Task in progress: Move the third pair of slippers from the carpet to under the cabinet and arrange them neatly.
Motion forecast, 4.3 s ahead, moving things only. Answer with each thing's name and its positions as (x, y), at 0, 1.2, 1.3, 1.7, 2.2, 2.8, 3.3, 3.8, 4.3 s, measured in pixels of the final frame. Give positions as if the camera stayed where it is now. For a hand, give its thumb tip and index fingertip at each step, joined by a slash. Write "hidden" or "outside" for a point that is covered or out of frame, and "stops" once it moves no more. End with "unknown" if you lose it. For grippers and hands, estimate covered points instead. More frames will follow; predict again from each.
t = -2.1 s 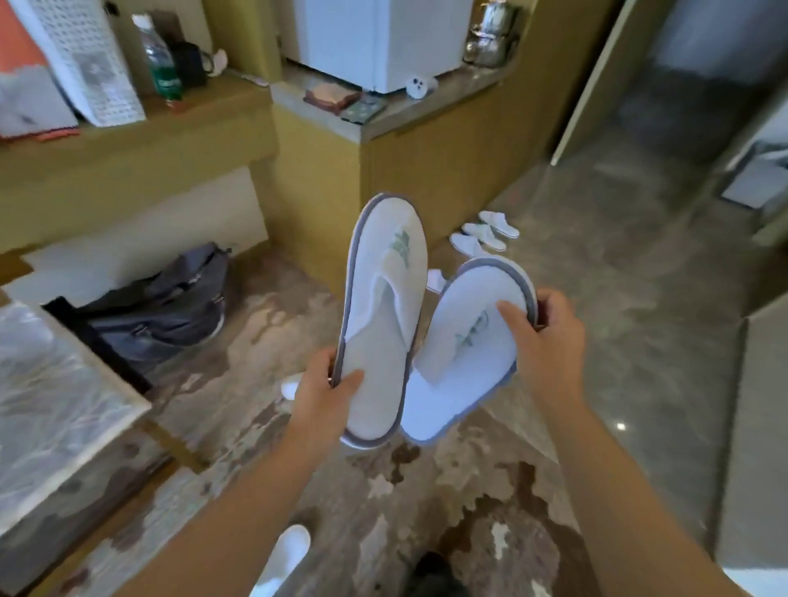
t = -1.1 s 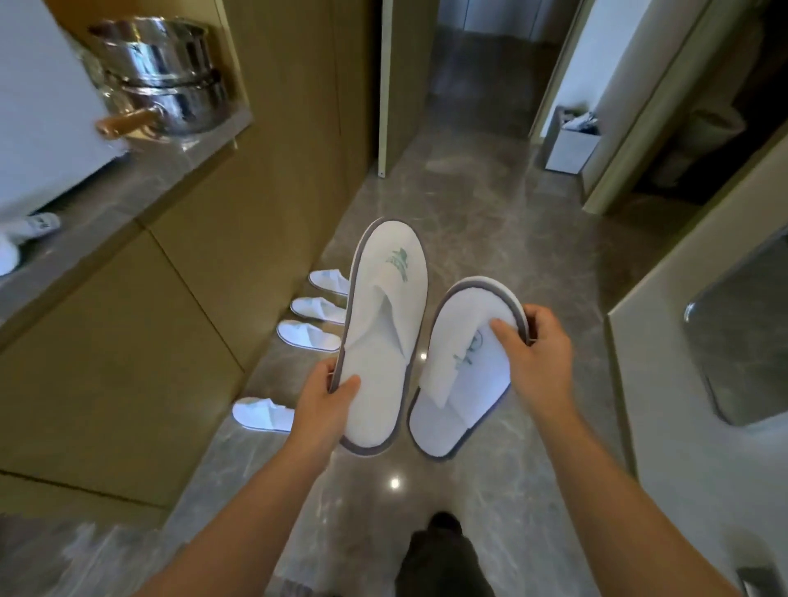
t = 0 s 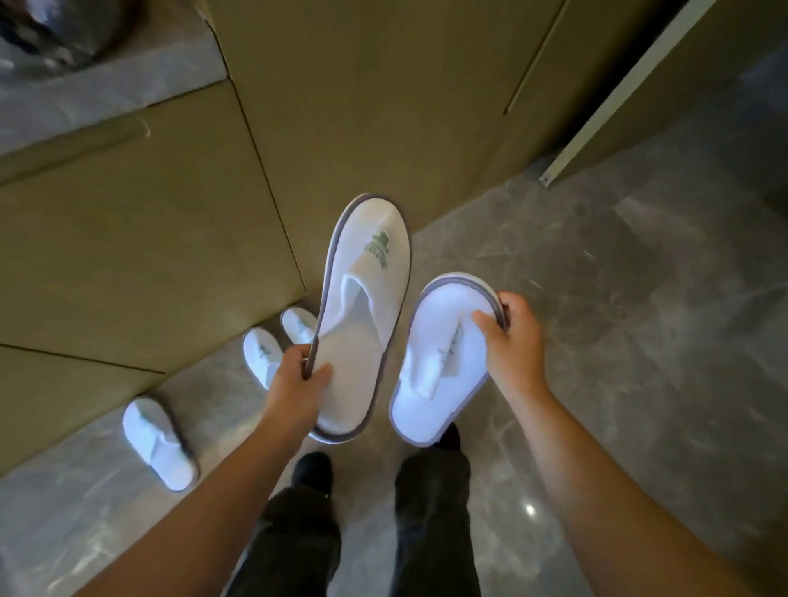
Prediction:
white slipper with gray trim: (359, 318) (354, 314) (354, 316) (330, 322) (253, 390) (217, 413) stops
white slipper with gray trim and folded upper: (445, 358) (395, 319) stops
left hand: (325, 360)/(321, 348) (349, 333)/(346, 330) (349, 335)/(347, 331) (331, 347)/(329, 345) (225, 437)/(212, 432) (192, 458)/(155, 461) (197, 455)/(153, 456) stops
right hand: (476, 310)/(485, 304) (390, 282)/(395, 267) (381, 292)/(385, 278) (337, 325)/(340, 308) (257, 388)/(256, 368) (222, 410)/(227, 394) (212, 447)/(230, 404) stops

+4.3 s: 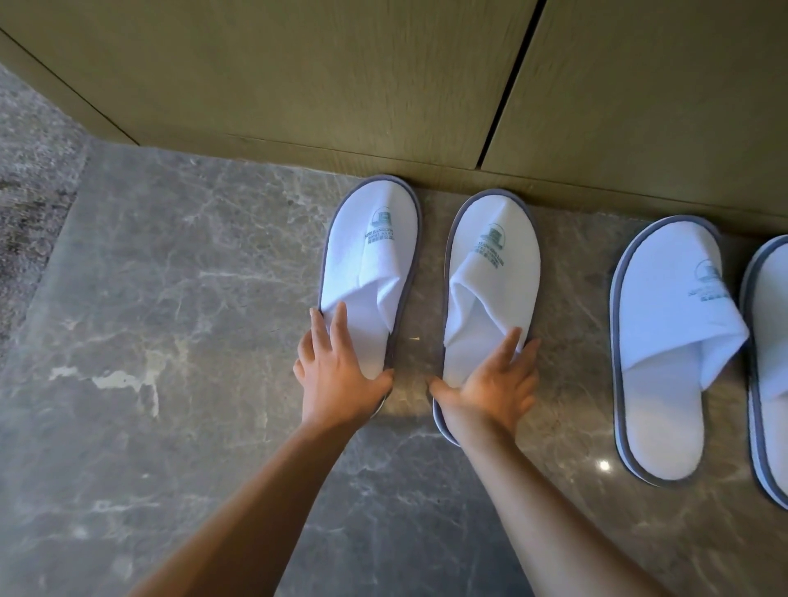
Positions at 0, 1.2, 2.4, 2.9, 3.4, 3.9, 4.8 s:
white slipper with gray trim: (671, 348) (610, 328) (617, 335) stops
white slipper with gray trim: (771, 367) (771, 367) (771, 367) (764, 355) (737, 354) (740, 350) (754, 363)
left hand: (389, 365)/(340, 300) (515, 403)/(504, 338) (596, 421)/(578, 350) (646, 474)/(644, 380) (638, 468)/(647, 381) (640, 466)/(649, 382) outside
right hand: (428, 373)/(514, 322) (551, 410)/(630, 377) (663, 420)/(723, 392) (757, 447)/outside (691, 442)/(785, 402) (690, 441)/(774, 399) outside

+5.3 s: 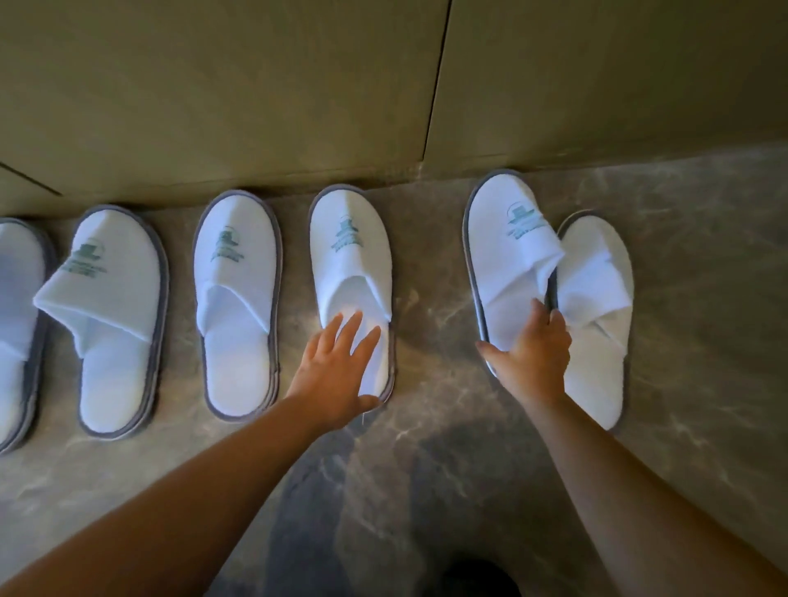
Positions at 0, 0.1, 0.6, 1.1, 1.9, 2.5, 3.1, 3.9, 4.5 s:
white slipper with gray trim and folded upper: (595, 318) (595, 318) (595, 318) (595, 318) (595, 318) (590, 302) (569, 272) (573, 269) (642, 212)
white slipper with gray trim: (511, 271) (514, 266) (487, 282) (471, 276) (473, 288) stops
left hand: (385, 394)/(377, 320) (384, 390)/(372, 316) (390, 389)/(377, 323) (393, 392)/(378, 321) (405, 389)/(391, 326) (497, 390)/(499, 315) (498, 386)/(500, 315) (499, 387)/(499, 315) (429, 344)/(414, 300)
right hand: (473, 340)/(534, 297) (469, 344)/(531, 295) (454, 367)/(505, 314) (435, 355)/(485, 304) (437, 351)/(485, 301) (542, 380)/(608, 344) (543, 349)/(595, 306) (548, 348)/(597, 303) (567, 309)/(555, 298)

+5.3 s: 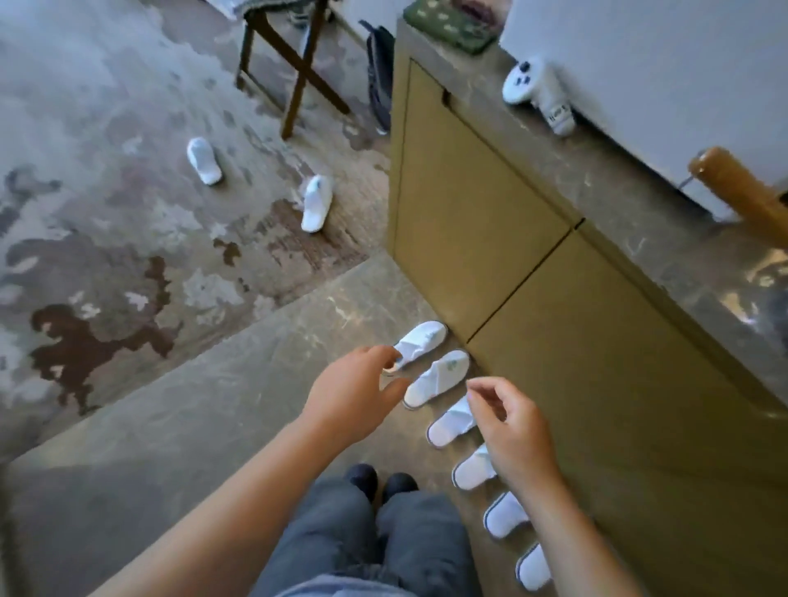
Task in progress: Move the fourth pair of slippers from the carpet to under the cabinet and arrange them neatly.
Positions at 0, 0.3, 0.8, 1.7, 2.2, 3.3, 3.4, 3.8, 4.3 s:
white slipper with cream trim: (204, 160) (204, 160) (204, 160) (204, 160) (204, 160) (231, 158) (249, 165) (286, 179) (275, 174)
white slipper with cream trim: (316, 203) (316, 203) (316, 203) (316, 203) (316, 203) (316, 203) (316, 203) (321, 207) (304, 193)
left hand: (409, 366)/(402, 345) (254, 338)/(247, 326) (69, 120)/(69, 119) (64, 43)/(66, 47) (189, 165)/(185, 164) (223, 175)/(218, 173) (238, 182)/(234, 178) (270, 194)/(268, 191) (261, 187)/(259, 185)
right hand: (467, 388)/(459, 384) (316, 278)/(307, 276) (152, 120)/(139, 114) (134, 25)/(139, 26) (220, 153)/(226, 151) (252, 190)/(261, 185) (265, 193)/(274, 189) (304, 221)/(324, 223) (299, 201)/(303, 203)

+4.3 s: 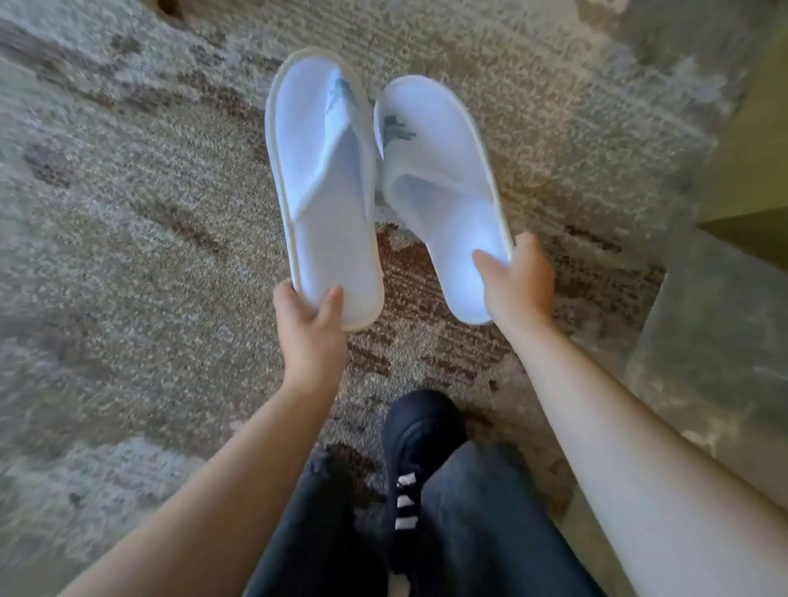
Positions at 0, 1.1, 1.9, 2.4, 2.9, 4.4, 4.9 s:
white slipper with cream trim: (326, 191) hidden hidden hidden hidden outside outside
white slipper with cream trim: (446, 199) hidden hidden hidden hidden outside outside

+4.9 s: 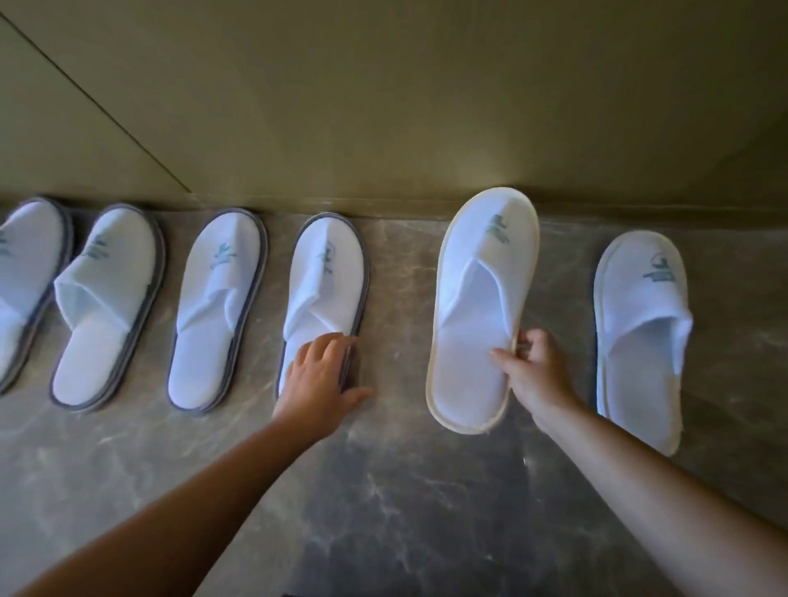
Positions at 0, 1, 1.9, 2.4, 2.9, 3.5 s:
white slipper with cream trim: (483, 309) (435, 308) (440, 310) (434, 313) stops
white slipper with cream trim: (642, 340) (642, 340) (642, 340) (642, 340) (636, 328) (553, 313)
left hand: (373, 384)/(349, 329) (348, 408)/(327, 341) (353, 405)/(329, 340) (457, 422)/(453, 346) (462, 430)/(463, 354) (464, 427)/(462, 353)
right hand: (486, 349)/(505, 340) (397, 398)/(453, 342) (400, 394)/(452, 342) (523, 394)/(573, 366) (578, 403)/(653, 378) (518, 394)/(577, 357)

